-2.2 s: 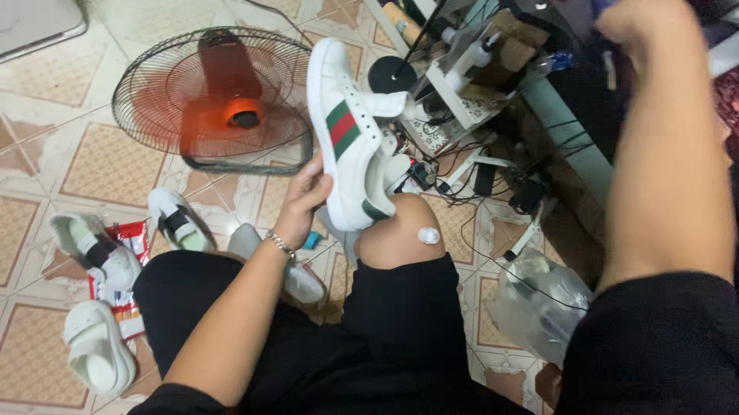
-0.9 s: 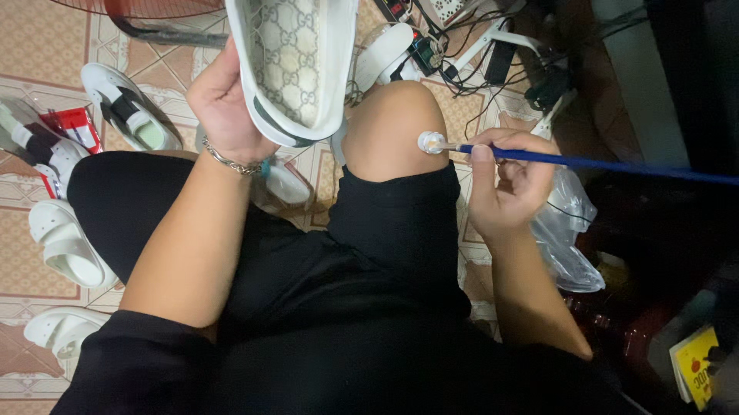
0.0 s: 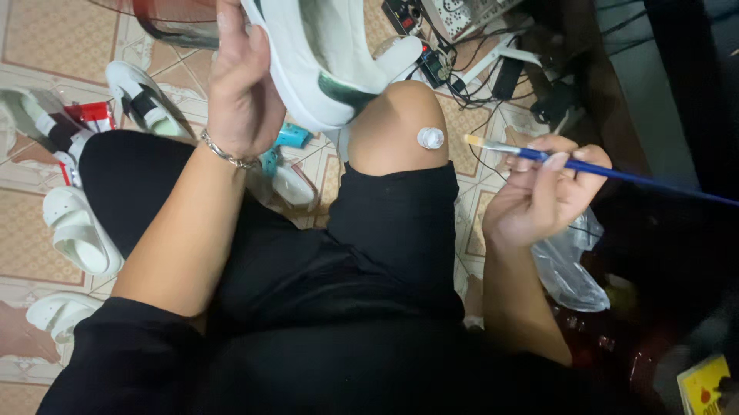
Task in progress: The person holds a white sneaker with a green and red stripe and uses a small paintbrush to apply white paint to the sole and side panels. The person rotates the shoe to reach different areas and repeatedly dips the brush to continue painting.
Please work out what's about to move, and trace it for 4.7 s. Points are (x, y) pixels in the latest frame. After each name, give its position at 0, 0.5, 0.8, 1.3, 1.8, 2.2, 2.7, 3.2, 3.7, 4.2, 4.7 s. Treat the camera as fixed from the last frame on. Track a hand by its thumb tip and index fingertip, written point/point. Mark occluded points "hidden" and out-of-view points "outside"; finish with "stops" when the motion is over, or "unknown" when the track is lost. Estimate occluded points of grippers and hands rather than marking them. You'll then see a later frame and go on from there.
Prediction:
white sneaker with green and red stripe: (314, 52) (229, 169) (209, 346) outside outside outside outside outside outside outside outside
blue-handled paintbrush: (600, 171) (577, 193) (585, 264) outside outside outside outside outside outside outside outside
left hand: (259, 35)/outside (295, 230)/(210, 182) (318, 365)/(242, 310) outside outside/(179, 397) outside outside outside outside outside outside
right hand: (556, 155)/(573, 155) (583, 184)/(572, 185) (587, 255)/(590, 256) outside outside outside outside outside outside outside outside

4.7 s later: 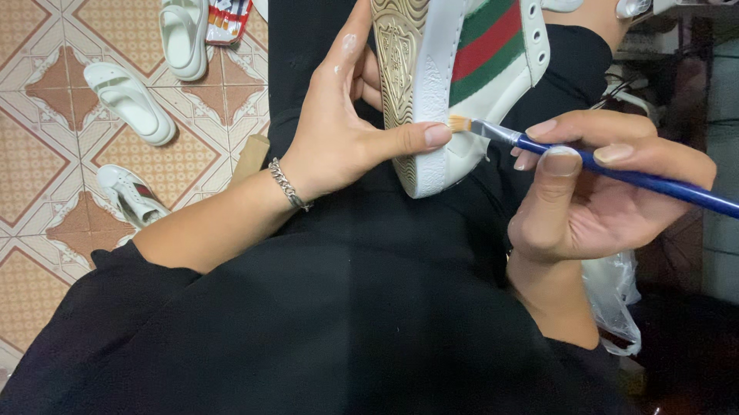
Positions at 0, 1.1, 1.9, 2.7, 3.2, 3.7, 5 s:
white sneaker with green and red stripe: (457, 67) (458, 69) (459, 69) (456, 65) (448, 59) (438, 50) (435, 44)
blue-handled paintbrush: (603, 166) (611, 166) (621, 165) (624, 175) (613, 186) (622, 198) (626, 215)
left hand: (445, 135)/outside (447, 135)/outside (446, 135)/outside (444, 129)/outside (441, 120)/outside (433, 106)/outside (429, 101)/outside
right hand: (563, 143)/(617, 156) (585, 138)/(632, 151) (601, 133)/(649, 159) (599, 145)/(641, 168) (558, 146)/(607, 167) (572, 147)/(611, 174) (566, 163)/(605, 187)

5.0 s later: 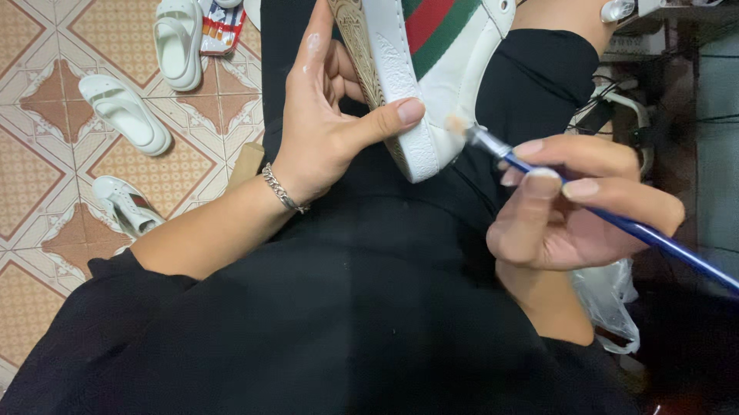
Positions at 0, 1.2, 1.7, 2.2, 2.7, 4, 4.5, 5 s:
left hand: (416, 106)/outside (416, 106)/outside (416, 108)/outside (420, 110)/outside (423, 114)/outside (425, 120)/outside (425, 120)/outside (429, 130)/outside
right hand: (545, 163)/(583, 185) (541, 158)/(580, 186) (551, 144)/(588, 172) (531, 146)/(576, 169) (529, 163)/(572, 187) (535, 146)/(573, 173) (527, 173)/(571, 193) (554, 149)/(592, 177)

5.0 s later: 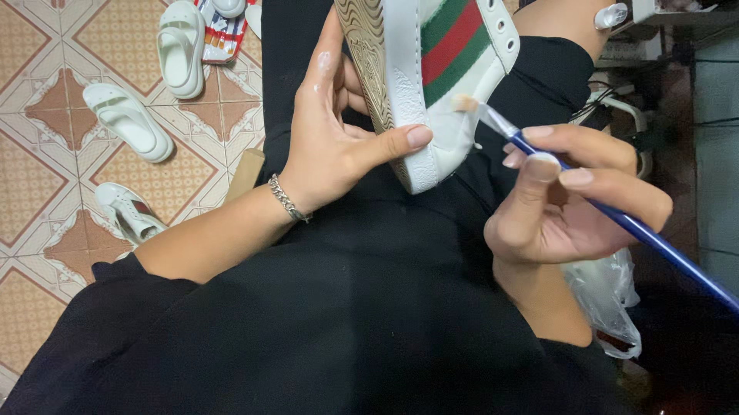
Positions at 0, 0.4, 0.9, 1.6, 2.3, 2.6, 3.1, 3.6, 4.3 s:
white sneaker with green and red stripe: (430, 62) (430, 64) (432, 66) (425, 58) (404, 30) (406, 25) (406, 27) (409, 29) (407, 20)
blue-handled paintbrush: (603, 205) (604, 205) (594, 205) (688, 131) outside outside (687, 13) (683, 15) outside
left hand: (426, 135)/(345, 4) (426, 136)/(349, 2) (428, 138)/(357, 3) (420, 127)/(341, 9) (418, 118)/(370, 4) (418, 118)/(375, 9) (418, 119)/(375, 10) (419, 121)/(380, 14) (421, 125)/(385, 7)
right hand: (546, 152)/(582, 179) (556, 152)/(592, 182) (534, 159)/(572, 182) (703, 117)/(730, 134) (730, 14)/outside (701, 9)/(719, 10) (673, 1)/(692, 9) (672, 1)/(685, 12) (717, 4)/(712, 24)

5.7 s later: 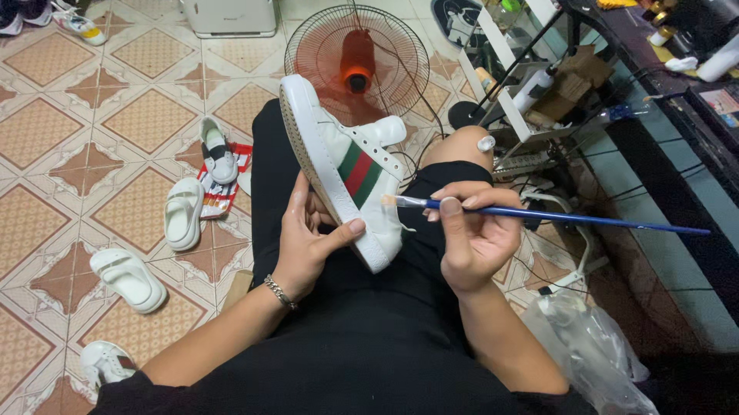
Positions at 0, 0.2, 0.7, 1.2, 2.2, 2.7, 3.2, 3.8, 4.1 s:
blue-handled paintbrush: (546, 216) (544, 220) (548, 234) (544, 224) (544, 248) (545, 255) (546, 248) (539, 250) (539, 265)
left hand: (361, 219)/(307, 161) (365, 221)/(308, 161) (364, 225)/(308, 162) (367, 228)/(308, 161) (370, 233)/(307, 165) (366, 230)/(303, 165) stops
right hand: (450, 195)/(471, 208) (444, 193)/(462, 206) (443, 204)/(463, 216) (438, 204)/(458, 217) (449, 197)/(465, 213) (446, 199)/(463, 217) (460, 195)/(476, 214) (447, 200)/(464, 218) (436, 209)/(455, 230)

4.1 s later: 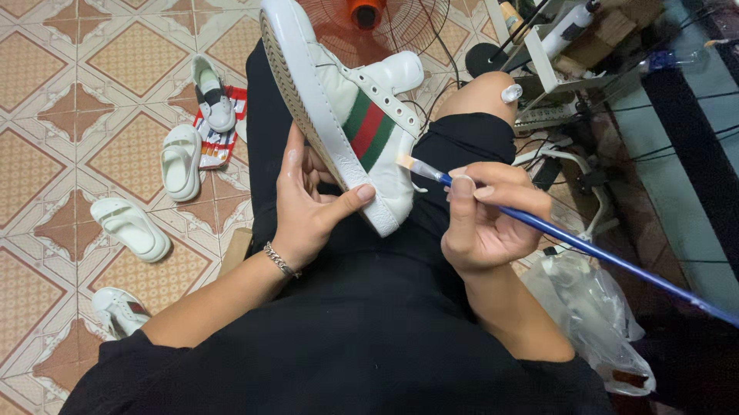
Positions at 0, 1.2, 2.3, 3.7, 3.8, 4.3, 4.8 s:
white sneaker with green and red stripe: (346, 119) (346, 119) (339, 119) (329, 114) (328, 115) (332, 120) (331, 123)
blue-handled paintbrush: (577, 244) (570, 255) (564, 254) (555, 245) (551, 247) (548, 189) (545, 181)
left hand: (374, 189)/(300, 113) (371, 185)/(300, 111) (364, 180)/(299, 110) (349, 163)/(312, 113) (349, 165)/(315, 114) (345, 168)/(340, 135) (335, 178)/(335, 132)
right hand: (459, 174)/(478, 198) (456, 173)/(484, 197) (461, 182)/(486, 203) (452, 181)/(474, 205) (451, 183)/(475, 198) (480, 166)/(499, 177) (477, 163)/(500, 171)

